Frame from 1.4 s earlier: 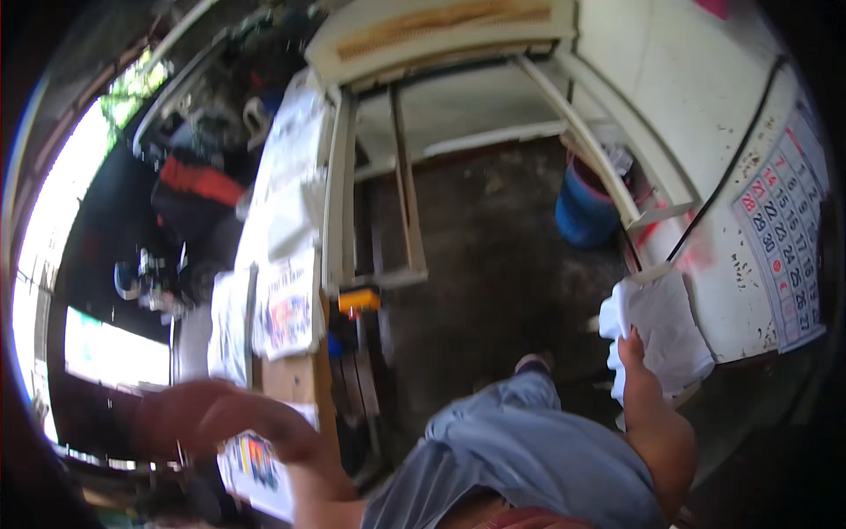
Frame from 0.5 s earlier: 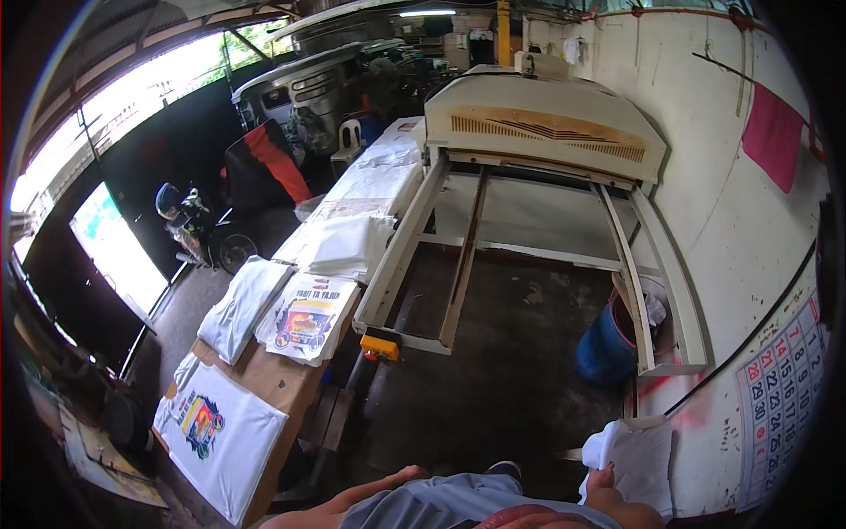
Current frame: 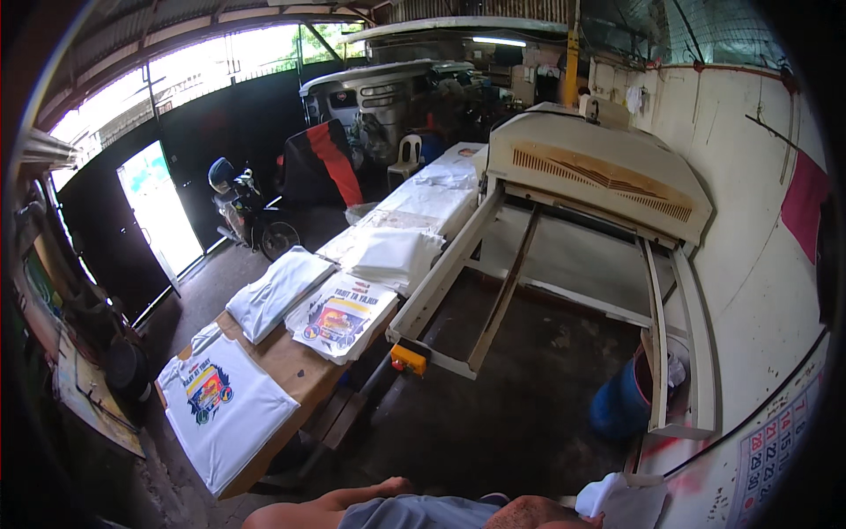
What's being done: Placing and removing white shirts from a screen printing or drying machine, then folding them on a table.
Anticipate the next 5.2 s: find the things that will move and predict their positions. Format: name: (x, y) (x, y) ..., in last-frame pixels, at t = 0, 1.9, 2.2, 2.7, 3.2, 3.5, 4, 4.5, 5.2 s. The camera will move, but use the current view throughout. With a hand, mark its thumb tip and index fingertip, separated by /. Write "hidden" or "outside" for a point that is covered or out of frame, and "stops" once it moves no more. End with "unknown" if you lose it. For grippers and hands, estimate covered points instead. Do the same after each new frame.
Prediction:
left hand: (412, 493)/(412, 491) (417, 485)/(417, 485) (416, 486)/(415, 485) (415, 485)/(415, 484) (389, 364)/(391, 344) (409, 356)/(410, 345) (409, 356)/(406, 348) (404, 353)/(401, 352) (399, 356)/(398, 350)

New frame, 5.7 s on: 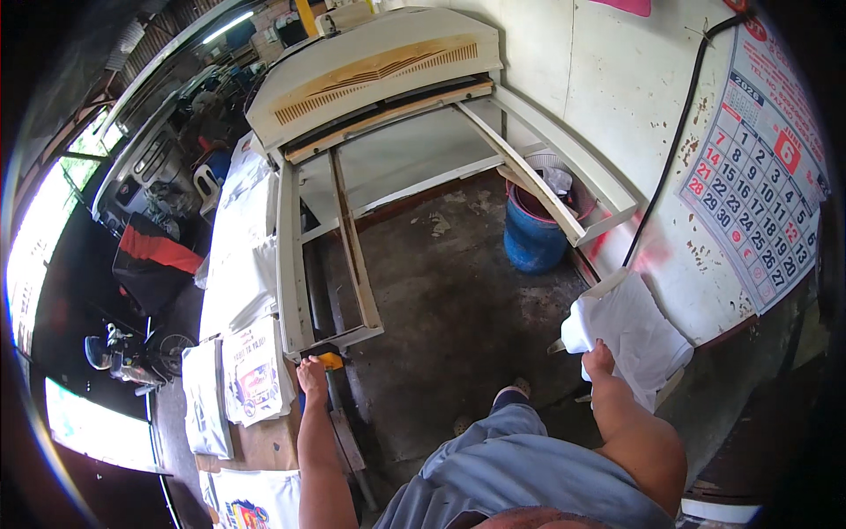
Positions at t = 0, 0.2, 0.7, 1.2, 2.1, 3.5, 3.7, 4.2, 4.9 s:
white transfer paper sheet: hidden hidden (436, 101) (436, 101) (436, 101) (473, 142) (412, 165) (344, 196) (239, 254)
white transfer paper sheet: hidden hidden (344, 177) (344, 177) (344, 177) (344, 177) (344, 177) (343, 198) (238, 256)
left hand: (314, 362)/(311, 361) (313, 363)/(311, 362) (317, 366)/(314, 365) (318, 367)/(313, 365) (399, 245)/(396, 246) (436, 158)/(434, 158) (364, 179)/(360, 180) (313, 236)/(307, 237) (223, 283)/(220, 283)
right hand: (591, 352)/(598, 345) (591, 351)/(598, 345) (592, 352)/(597, 345) (588, 350)/(597, 341) (590, 356)/(599, 345) (599, 354)/(614, 339) (586, 362)/(599, 346) (571, 352)/(582, 332) (493, 379)/(498, 357)

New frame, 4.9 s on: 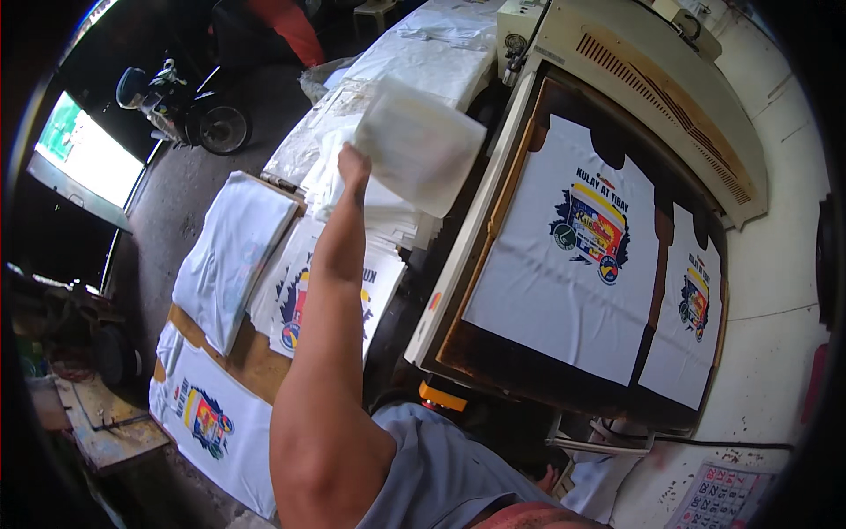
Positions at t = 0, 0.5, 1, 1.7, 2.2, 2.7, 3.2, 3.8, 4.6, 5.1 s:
white transfer paper sheet: (418, 143) (372, 171) stops
white transfer paper sheet: (418, 148) (382, 177) hidden hidden hidden hidden hidden hidden hidden hidden
white shirt panel with colorful print: (687, 304) (687, 304) (687, 304) (690, 304) (694, 311) (727, 245) (628, 202) (579, 272) (595, 277) (614, 312)
white shirt panel with colorful print: (575, 251) (575, 251) (575, 251) (575, 251) (575, 251) (575, 251) (575, 251) (575, 251) (571, 266) (595, 263)
left hand: (363, 157)/(359, 151) (364, 173)/(344, 164) (625, 371)/(627, 366) (664, 303)/(656, 298) (671, 330)/(667, 327) (701, 145)/(701, 140) (524, 193)/(519, 190) (452, 301)/(450, 296) (473, 295)/(473, 284) (466, 264)/(488, 256)
right hand: (532, 477)/(550, 468) (556, 485)/(568, 479) (674, 424)/(678, 423) (726, 350)/(724, 350) (699, 374)/(698, 372) (763, 323)/(760, 317) (687, 296)/(685, 292) (633, 368)/(636, 361) (629, 372)/(632, 370) (697, 360)/(689, 354)

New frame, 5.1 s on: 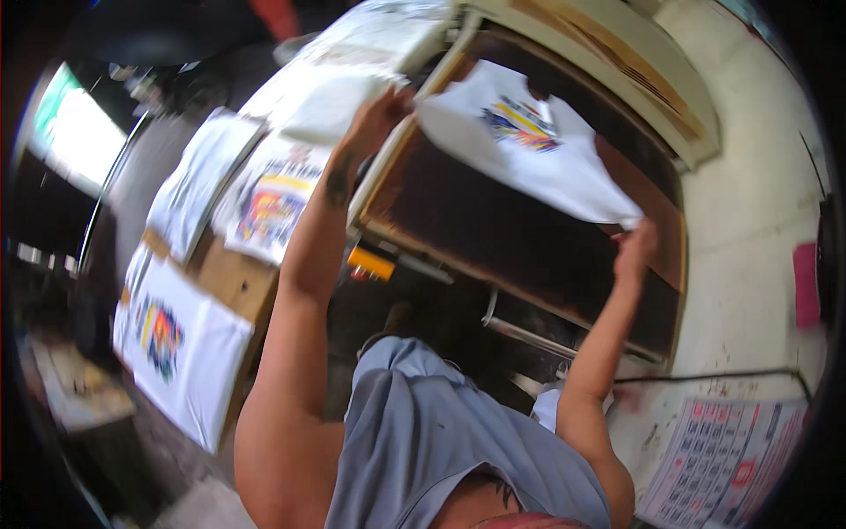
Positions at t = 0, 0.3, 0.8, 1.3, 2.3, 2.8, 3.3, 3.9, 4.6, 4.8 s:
white shirt panel with colorful print: (526, 143) (415, 181) (147, 340) (84, 314) (168, 346) (174, 337) stops
white shirt panel with colorful print: (526, 148) (424, 157) (141, 373) (78, 345) (182, 341) hidden hidden hidden hidden hidden
plain white shirt panel: (561, 421) (561, 421) (561, 421) (561, 421) (561, 421) (561, 421) (561, 421) (561, 421) (553, 455) (551, 453)
left hand: (386, 86)/(409, 94) (118, 304)/(150, 256) unknown
right hand: (642, 220)/(633, 219) (694, 224)/(716, 209) (101, 136)/(102, 117) (45, 208)/(40, 196) (253, 302)/(248, 298) (280, 340)/(277, 335) (469, 476)/(466, 474) (502, 506)/(501, 488) (506, 507)/(498, 499) (501, 501)/(495, 497)

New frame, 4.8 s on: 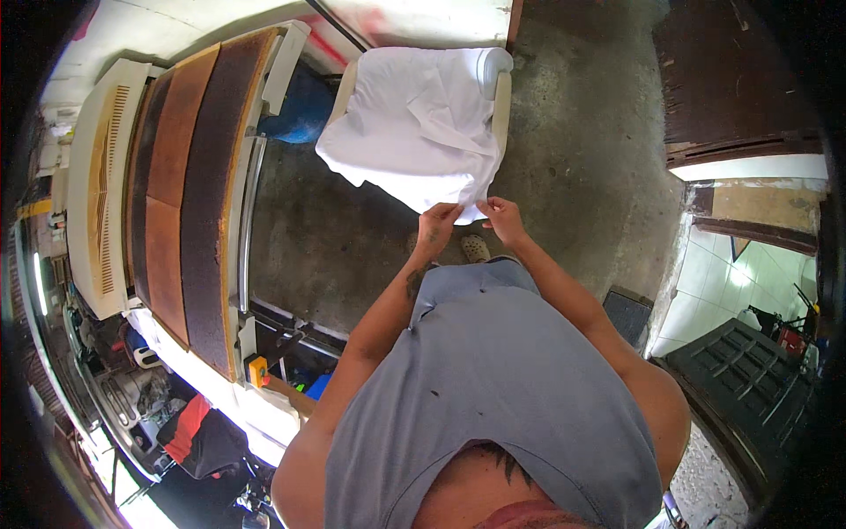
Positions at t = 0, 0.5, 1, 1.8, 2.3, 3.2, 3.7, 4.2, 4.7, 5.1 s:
plain white shirt panel: (416, 130) (417, 128) (407, 116) (222, 256) (119, 307) (207, 298) stops
plain white shirt panel: hidden hidden (410, 121) (217, 272) (118, 319) (210, 297) (211, 298) (211, 298) (211, 299) (272, 273)
left hand: (460, 208)/(459, 206) (454, 202)/(453, 202) (434, 210)/(420, 190) (180, 385)/(173, 380) (140, 440)/(133, 441) (225, 286)/(225, 284) (213, 302)/(215, 301) (208, 308)/(218, 305) (202, 304)/(216, 299) (189, 333)/(198, 328)
right hand: (478, 203)/(478, 206) (478, 201)/(477, 206) (431, 172)/(425, 177) (61, 231)/(66, 223) (57, 259)/(55, 246) (221, 271)/(230, 273) (214, 281)/(226, 281) (216, 289)/(223, 286) (202, 297)/(206, 291) (256, 266)/(261, 258)

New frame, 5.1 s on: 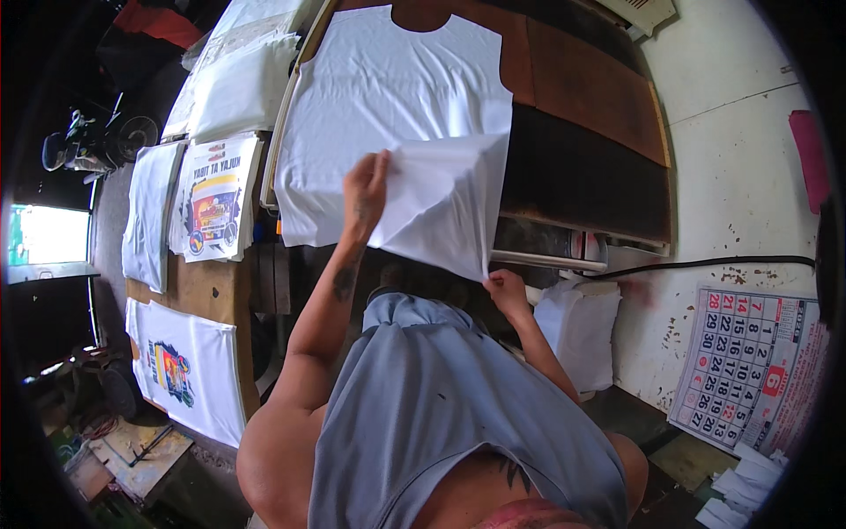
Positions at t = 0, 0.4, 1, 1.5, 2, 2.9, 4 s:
plain white shirt panel: (394, 126) (365, 117) outside (642, 53) (633, 52) (651, 99) (633, 88)
plain white shirt panel: (430, 218) (403, 133) stops
left hand: (394, 157)/(400, 172) (359, 188)/(373, 176) (235, 20)/(243, 16) unknown
right hand: (488, 268)/(492, 267) (501, 142)/(471, 129) (601, 22)/(589, 21) (794, 154)/(787, 142) (749, 85)/(744, 78) (710, 136)/(703, 135) (684, 144)/(682, 140)

